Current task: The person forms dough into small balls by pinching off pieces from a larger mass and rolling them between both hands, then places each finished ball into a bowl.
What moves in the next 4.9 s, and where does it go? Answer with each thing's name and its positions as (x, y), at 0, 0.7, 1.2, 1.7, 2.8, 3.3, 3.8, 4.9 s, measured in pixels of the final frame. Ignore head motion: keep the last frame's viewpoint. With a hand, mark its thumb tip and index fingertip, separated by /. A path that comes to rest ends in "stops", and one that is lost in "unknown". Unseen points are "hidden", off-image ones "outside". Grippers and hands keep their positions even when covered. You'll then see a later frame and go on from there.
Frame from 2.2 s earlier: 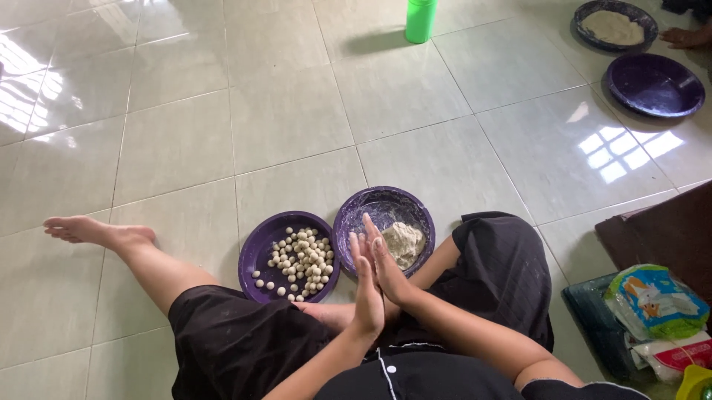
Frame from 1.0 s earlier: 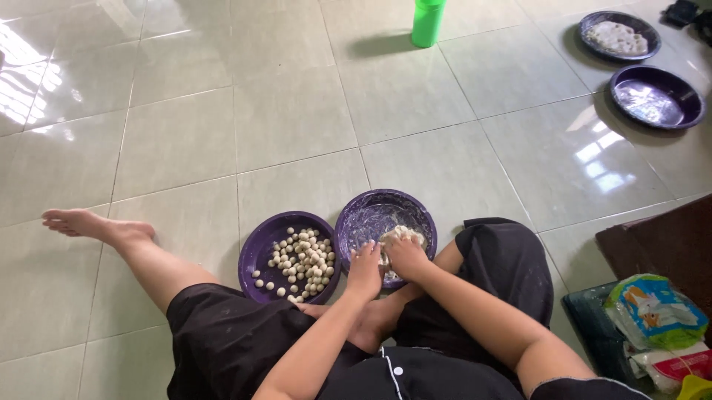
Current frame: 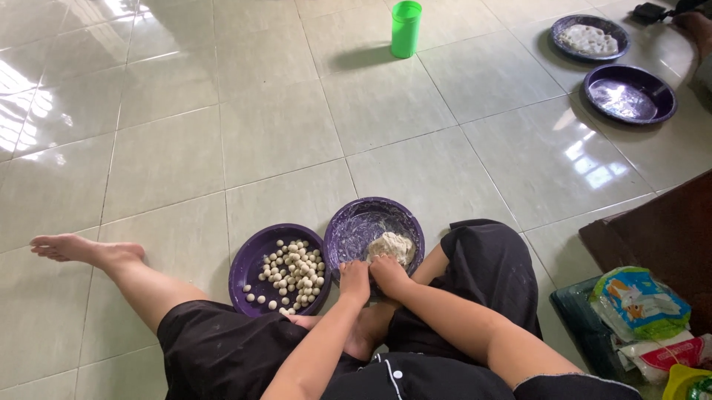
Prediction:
small piece of dough: hidden hidden (368, 256) (369, 256) (357, 263) (365, 273) hidden hidden
left hand: (362, 269)/(365, 273) (362, 269)/(367, 278) (373, 261)/(369, 258) (376, 261)/(370, 257) (339, 240)/(361, 235) (359, 245)/(366, 225) (357, 264)/(372, 244) (324, 257)/(328, 235)
right hand: (377, 269)/(377, 271) (379, 268)/(377, 269) (378, 260)/(376, 258) (372, 259)/(374, 258) (358, 259)/(358, 261) (367, 242)/(368, 223) (367, 229)/(366, 209) (355, 276)/(333, 242)

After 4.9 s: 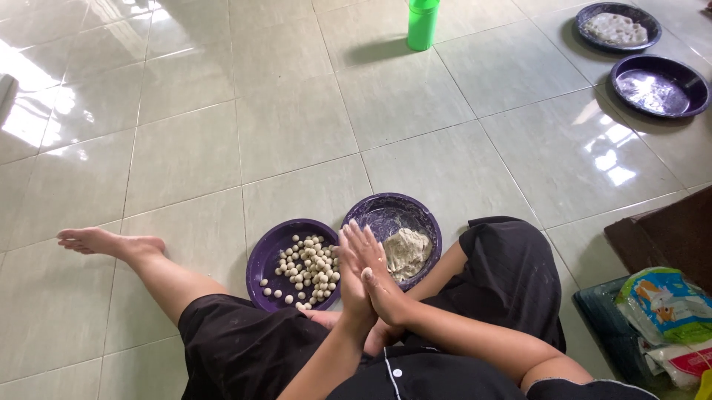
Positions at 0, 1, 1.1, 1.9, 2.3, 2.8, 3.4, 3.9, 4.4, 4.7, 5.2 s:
left hand: (333, 252)/(338, 230) (343, 254)/(359, 229) (350, 260)/(366, 234) (349, 262)/(363, 236) (346, 261)/(342, 235) (369, 257)/(360, 231) (359, 251)/(361, 232) (338, 249)/(335, 220) (345, 246)/(346, 218) stops
right hand: (364, 271)/(341, 237) (371, 262)/(357, 229) (379, 247)/(364, 218) (388, 240)/(371, 209) (382, 238)/(368, 208) (393, 231)/(377, 202) (373, 254)/(353, 218) (389, 235)/(371, 209) (374, 250)/(356, 218) (369, 263)/(353, 224) (378, 262)/(351, 231)

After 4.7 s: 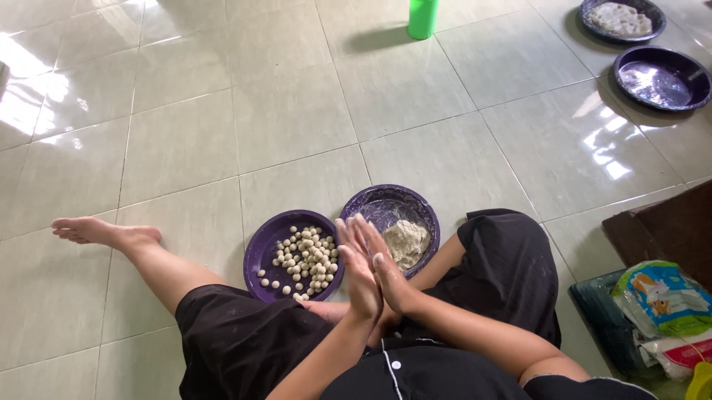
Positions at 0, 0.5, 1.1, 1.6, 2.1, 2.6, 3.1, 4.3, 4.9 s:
small piece of dough: hidden hidden (387, 264) hidden hidden hidden (380, 271) (374, 270) (323, 259)
right hand: (371, 256)/(354, 218) (379, 256)/(352, 224) (398, 232)/(380, 196) (387, 231)/(362, 193) (378, 242)/(352, 211) (392, 228)/(375, 192) (395, 231)/(377, 194) (381, 235)/(356, 210) (360, 224)/(335, 236)

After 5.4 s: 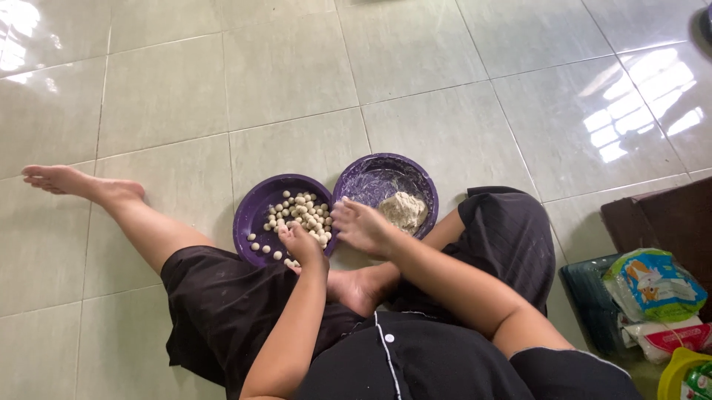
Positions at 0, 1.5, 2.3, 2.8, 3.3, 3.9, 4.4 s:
small piece of dough: hidden (381, 209) (384, 236) hidden hidden hidden hidden
left hand: (298, 220)/(283, 224) (394, 227)/(378, 210) (354, 208)/(359, 194) (367, 207)/(366, 193) (368, 217)/(366, 200) (375, 228)/(373, 206) (375, 226)/(392, 200)
right hand: (347, 196)/(335, 202) (385, 217)/(387, 213) (371, 238)/(365, 227) (369, 234)/(354, 189) (384, 231)/(371, 190) (405, 202)/(389, 174) (399, 205)/(384, 178)

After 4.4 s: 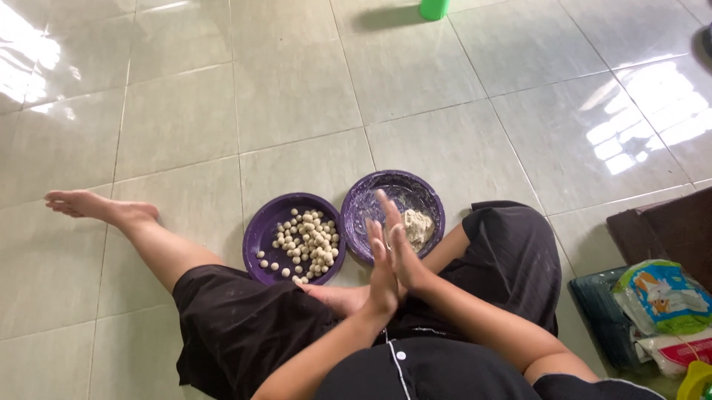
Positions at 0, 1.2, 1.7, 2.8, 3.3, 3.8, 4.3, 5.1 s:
left hand: (373, 239)/(391, 213) (382, 242)/(370, 221) (381, 243)/(371, 223) (372, 246)/(369, 225) (371, 242)/(364, 216) (367, 243)/(382, 228) (365, 238)/(376, 222) (370, 245)/(374, 226)
right hand: (397, 219)/(382, 192) (403, 218)/(382, 189) (399, 229)/(379, 197) (390, 237)/(377, 206) (404, 224)/(386, 191) (402, 226)/(385, 190) (392, 232)/(373, 195) (405, 224)/(386, 193)

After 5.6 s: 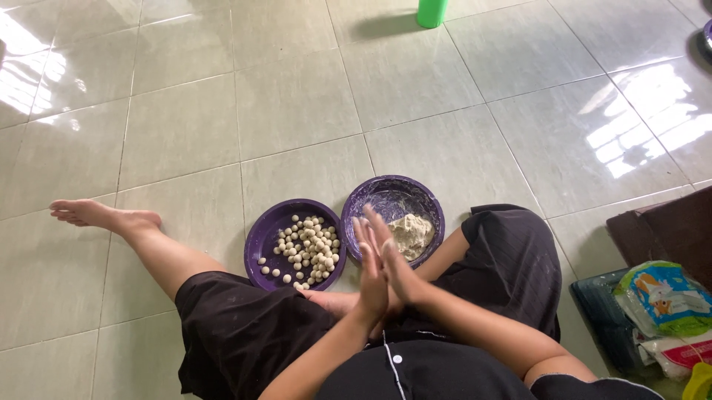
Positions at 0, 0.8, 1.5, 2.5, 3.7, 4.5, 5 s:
small piece of dough: hidden hidden (389, 262) hidden (324, 252) hidden hidden
left hand: (360, 243)/(362, 225) (357, 240)/(353, 221) (368, 249)/(355, 229) (344, 236)/(335, 211) (309, 242)/(311, 240) (400, 244)/(400, 231) (390, 234)/(389, 234)
right hand: (386, 239)/(365, 203) (385, 241)/(365, 206) (397, 228)/(385, 195) (386, 231)/(377, 207) (332, 228)/(328, 230) (404, 223)/(407, 219) (399, 223)/(399, 225)

